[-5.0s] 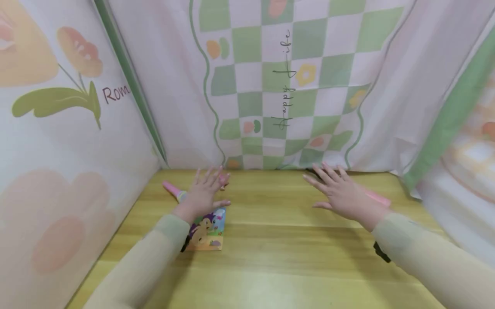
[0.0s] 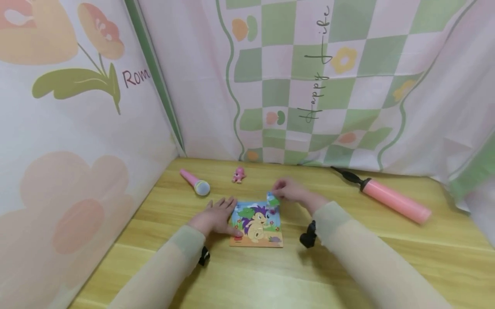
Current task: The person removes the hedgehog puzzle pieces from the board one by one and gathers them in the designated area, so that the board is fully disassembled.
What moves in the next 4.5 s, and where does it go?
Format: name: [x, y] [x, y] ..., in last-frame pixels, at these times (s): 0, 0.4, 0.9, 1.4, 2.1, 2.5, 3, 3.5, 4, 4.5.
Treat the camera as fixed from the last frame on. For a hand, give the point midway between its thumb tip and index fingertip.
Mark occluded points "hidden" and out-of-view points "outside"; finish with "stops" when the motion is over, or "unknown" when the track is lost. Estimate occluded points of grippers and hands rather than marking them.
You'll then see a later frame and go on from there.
sky and tree corner puzzle piece: [273, 200] [299, 211] stops
purple spines and tree puzzle piece: [256, 209] [256, 209] [256, 209] [256, 209] [253, 205] [252, 205] [253, 205] [256, 205] [264, 200] [313, 200]
right hand: [282, 193] [307, 204] [298, 200] [259, 208] [260, 209] [260, 209] [262, 206] [267, 201] [273, 197] [322, 197]

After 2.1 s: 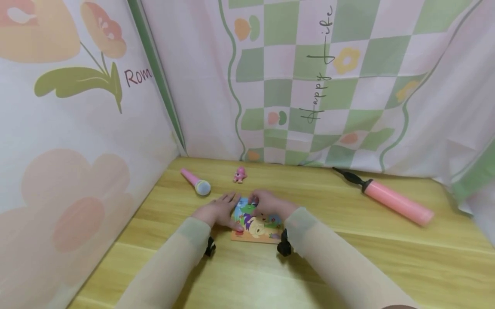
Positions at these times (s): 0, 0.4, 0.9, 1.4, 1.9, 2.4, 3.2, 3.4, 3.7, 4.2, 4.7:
purple spines and tree puzzle piece: [254, 205] [252, 205] [253, 205] [257, 205] [264, 201] [314, 201] [330, 217] stops
right hand: [261, 210] [261, 209] [262, 207] [268, 202] [274, 197] [323, 198] [334, 207] [313, 200] [284, 206] [274, 213] [275, 211]

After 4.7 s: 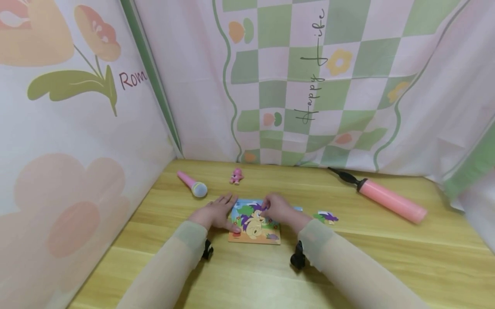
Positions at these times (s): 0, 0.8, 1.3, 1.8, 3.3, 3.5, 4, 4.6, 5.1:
sky and butterfly corner puzzle piece: [267, 206] [310, 188] [355, 215] [357, 223] stops
purple spines and grass puzzle piece: [240, 220] [240, 220] [240, 220] [240, 220] [240, 220] [241, 220] [245, 216] [291, 217] [299, 234]
right hand: [272, 212] [314, 197] [362, 221] unknown

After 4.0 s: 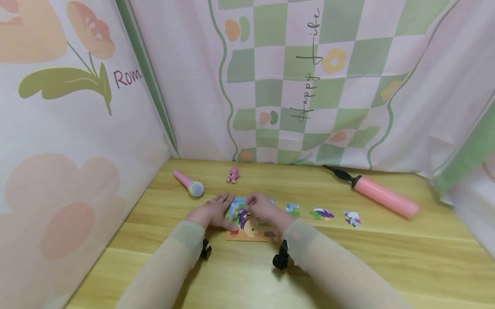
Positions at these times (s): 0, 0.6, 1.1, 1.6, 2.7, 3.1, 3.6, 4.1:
purple spines and grass puzzle piece: [242, 215] [289, 214] [296, 231] stops
hedgehog face center puzzle piece: [254, 218] [254, 218] [254, 218] [254, 218] [250, 217] [249, 217] [253, 214] [311, 208]
right hand: [256, 206] [301, 209] [309, 226] [297, 211] [256, 224] [256, 221] [260, 212] [317, 209]

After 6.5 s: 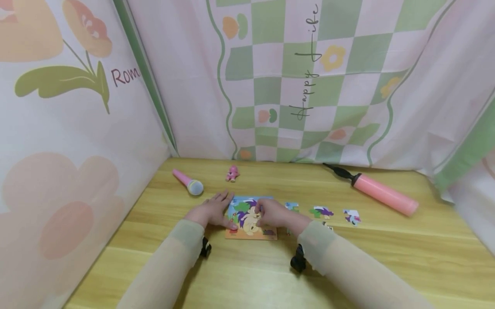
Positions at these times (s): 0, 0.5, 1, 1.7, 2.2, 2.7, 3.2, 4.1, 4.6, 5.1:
beige and blue edge puzzle piece: [261, 216] [261, 215] [261, 214] [338, 220] [354, 238] [360, 241] stops
right hand: [266, 219] [265, 215] [267, 209] [342, 217] [360, 240] [327, 213] [257, 226] [247, 229] [250, 222] [256, 221]

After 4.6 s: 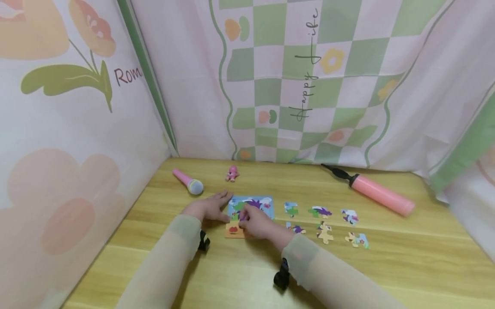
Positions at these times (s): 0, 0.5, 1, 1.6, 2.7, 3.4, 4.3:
orange corner puzzle piece with red mushroom: [234, 228] [238, 226] [289, 239] [295, 252] stops
right hand: [250, 221] [256, 220] [302, 233] [309, 248] [265, 225] [264, 228] [269, 223]

